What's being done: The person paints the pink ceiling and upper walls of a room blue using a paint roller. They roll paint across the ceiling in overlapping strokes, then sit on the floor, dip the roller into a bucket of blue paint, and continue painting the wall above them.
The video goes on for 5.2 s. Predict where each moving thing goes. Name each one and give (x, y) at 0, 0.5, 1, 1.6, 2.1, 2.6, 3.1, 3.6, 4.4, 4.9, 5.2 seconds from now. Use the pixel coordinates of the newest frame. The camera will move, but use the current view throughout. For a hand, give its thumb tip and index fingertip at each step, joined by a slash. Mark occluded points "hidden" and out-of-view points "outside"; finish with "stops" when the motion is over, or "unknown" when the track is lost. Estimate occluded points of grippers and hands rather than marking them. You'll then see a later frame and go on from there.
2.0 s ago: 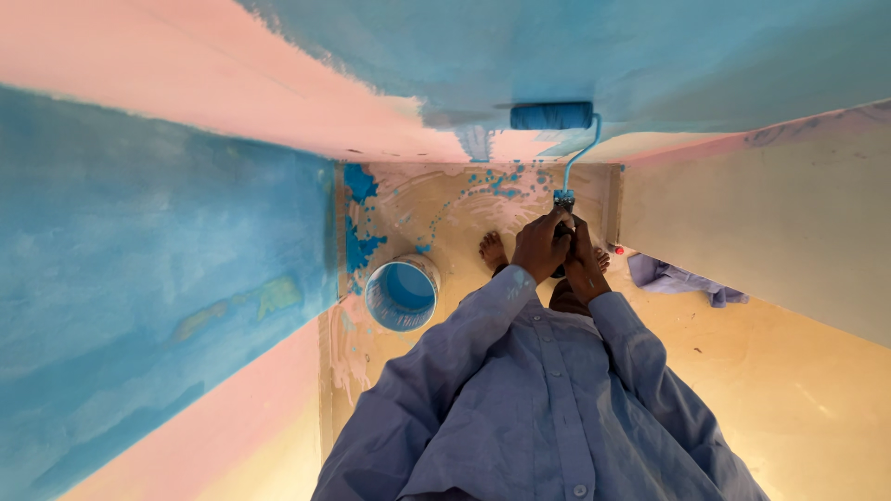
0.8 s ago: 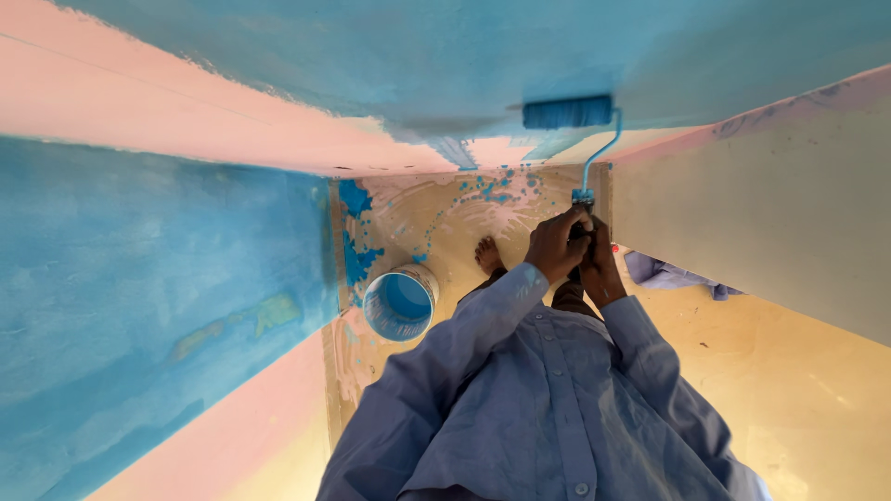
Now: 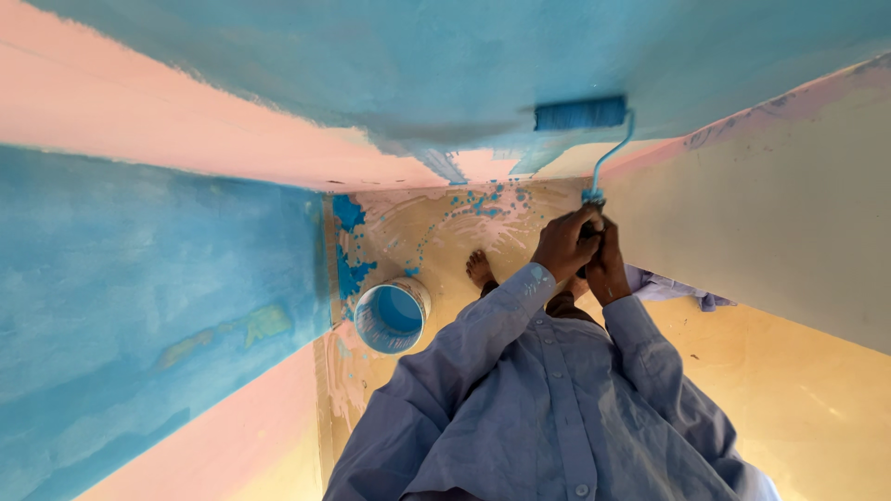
small blue paint roller with black handle: (599, 153) (606, 150) (693, 100) (638, 165) (803, 99) (700, 123) (708, 106) (755, 83) (708, 167) (690, 135) (655, 155)
left hand: (603, 236)/(603, 217) (611, 235)/(610, 218) (674, 214)/(683, 190) (656, 238)/(652, 219) (747, 235)/(759, 204) (699, 236)/(701, 208) (697, 240)/(701, 209) (721, 239)/(726, 201) (695, 284)/(704, 245) (687, 216)/(673, 193) (660, 220)/(642, 199)
right hand: (586, 232)/(591, 202) (601, 232)/(607, 200) (650, 211)/(670, 177) (628, 233)/(635, 203) (730, 232)/(741, 193) (683, 236)/(687, 196) (665, 239)/(678, 195) (694, 235)/(709, 191) (675, 296)/(713, 266) (653, 238)/(697, 219) (628, 242)/(665, 225)

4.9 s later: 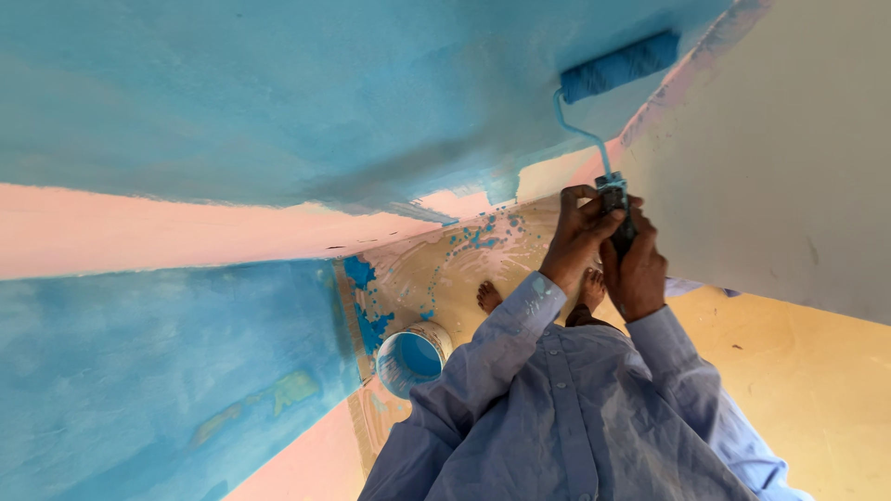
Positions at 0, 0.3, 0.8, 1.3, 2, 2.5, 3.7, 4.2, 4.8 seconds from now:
small blue paint roller with black handle: (601, 136) (585, 160) (624, 117) (585, 173) (638, 130) (634, 139) (618, 155) (597, 171) (591, 167)
left hand: (619, 210)/(601, 192) (606, 218)/(587, 202) (631, 210)/(614, 188) (614, 208)/(588, 202) (654, 214)/(642, 193) (651, 211)/(644, 196) (635, 214)/(621, 204) (633, 209)/(625, 197) (613, 226)/(624, 219)
right hand: (601, 237)/(636, 210) (585, 246)/(615, 222) (616, 234)/(656, 205) (590, 238)/(613, 211) (646, 238)/(683, 203) (646, 236)/(679, 201) (633, 242)/(658, 209) (605, 220)/(622, 196) (603, 247)/(626, 217)

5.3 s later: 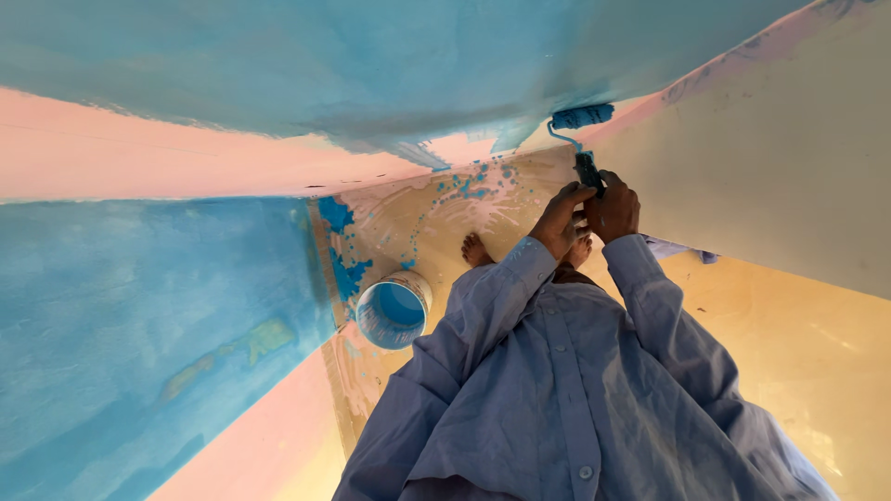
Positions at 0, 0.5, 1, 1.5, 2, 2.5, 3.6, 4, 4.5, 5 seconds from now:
small blue paint roller with black handle: (579, 142) (584, 140) (536, 149) (538, 146) (488, 157) (386, 175) (367, 175) (351, 163) (412, 182) (397, 143)
left hand: (602, 178)/(602, 174) (595, 204)/(607, 205) (552, 175)/(561, 177) (551, 223)/(556, 202) (505, 203)/(514, 192) (398, 265)/(413, 239) (381, 237)/(400, 217) (377, 322)/(371, 254) (425, 317)/(396, 259) (413, 244)/(388, 212)
right hand: (580, 175)/(595, 161) (588, 224)/(614, 200) (538, 186)/(547, 175) (545, 244)/(566, 199) (498, 229)/(517, 192) (399, 293)/(412, 226) (378, 277)/(391, 208) (397, 351)/(424, 254) (449, 346)/(448, 266) (425, 248)/(429, 227)

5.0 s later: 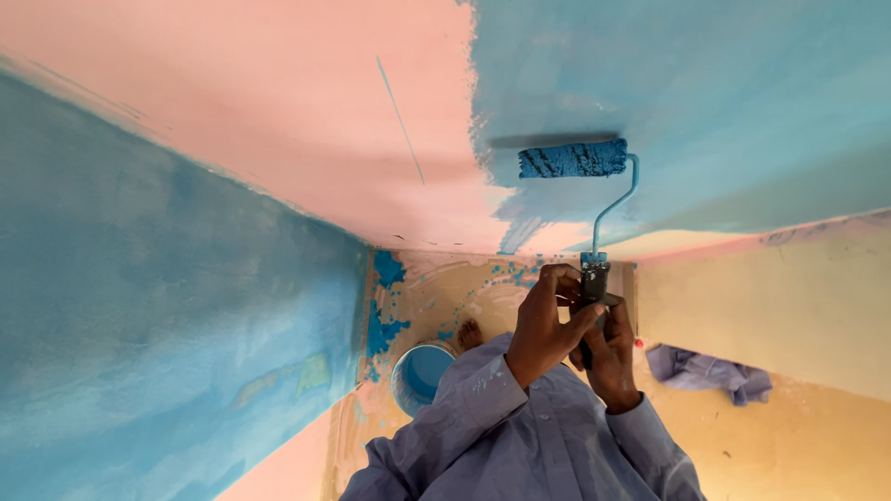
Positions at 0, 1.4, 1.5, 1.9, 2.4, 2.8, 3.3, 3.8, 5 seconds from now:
small blue paint roller with black handle: (596, 220) (676, 9) outside (590, 120) outside outside hidden hidden hidden
left hand: (601, 308)/(577, 275) (635, 253)/(600, 157) (644, 227)/(604, 128) (590, 250)/(564, 191) (611, 161)/(587, 79) (575, 163)/(553, 101) unknown
right hand: (588, 316)/(586, 299) (608, 188)/(605, 167) (625, 159)/(616, 142) (561, 219)/(566, 212) (584, 122)/(588, 104) (553, 128)/(551, 113) outside outside unknown

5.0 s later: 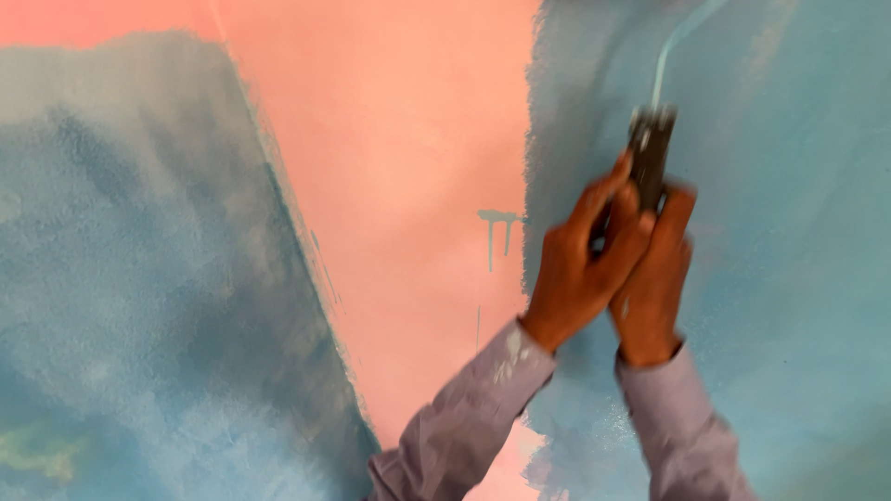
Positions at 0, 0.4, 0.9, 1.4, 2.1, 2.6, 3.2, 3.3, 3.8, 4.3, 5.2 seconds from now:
small blue paint roller with black handle: (657, 90) (694, 131) (767, 86) (709, 228) (826, 205) outside (844, 373) (853, 364) outside outside outside
left hand: (645, 224)/(619, 158) (674, 296)/(656, 232) (742, 238)/(720, 159) (694, 376)/(675, 311) (804, 378)/(777, 303) outside outside/(797, 446) outside/(801, 441) outside outside outside
right hand: (634, 198)/(640, 190) (668, 276)/(668, 257) (726, 198)/(725, 207) (670, 345)/(672, 348) (765, 345)/(771, 337) outside (798, 483)/(784, 482) (803, 478)/(790, 484) outside outside outside

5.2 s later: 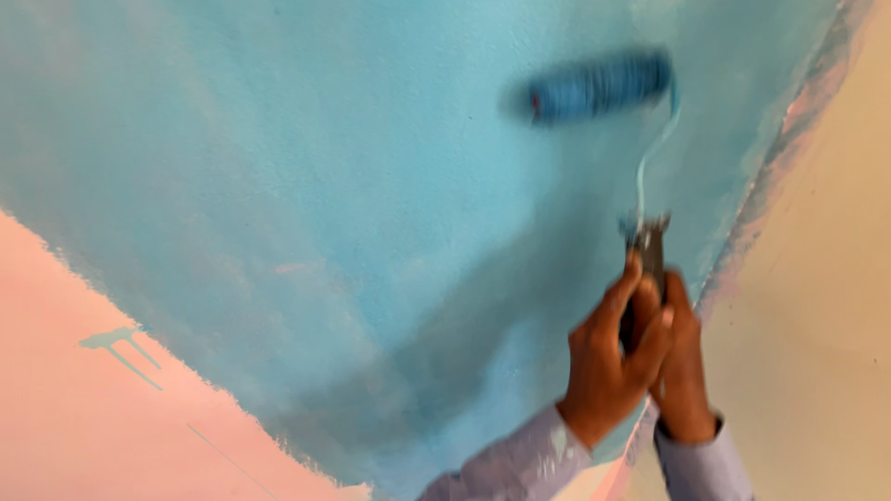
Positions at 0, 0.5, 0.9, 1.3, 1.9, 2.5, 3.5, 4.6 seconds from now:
small blue paint roller with black handle: (638, 167) (684, 107) (684, 124) (721, 79) (765, 65) (778, 98) (719, 263) (655, 405)
left hand: (668, 316)/(633, 260) (709, 258)/(670, 199) (713, 284)/(674, 221) (739, 205)/(698, 146) (779, 180)/(740, 115) (782, 260)/(751, 207) (734, 384)/(707, 334) outside/(655, 472)
right hand: (636, 286)/(645, 291) (679, 223)/(675, 237) (688, 251)/(680, 258) (715, 162)/(703, 178) (751, 139)/(737, 164) (744, 231)/(743, 238) (705, 354)/(702, 364) (668, 487)/(663, 500)

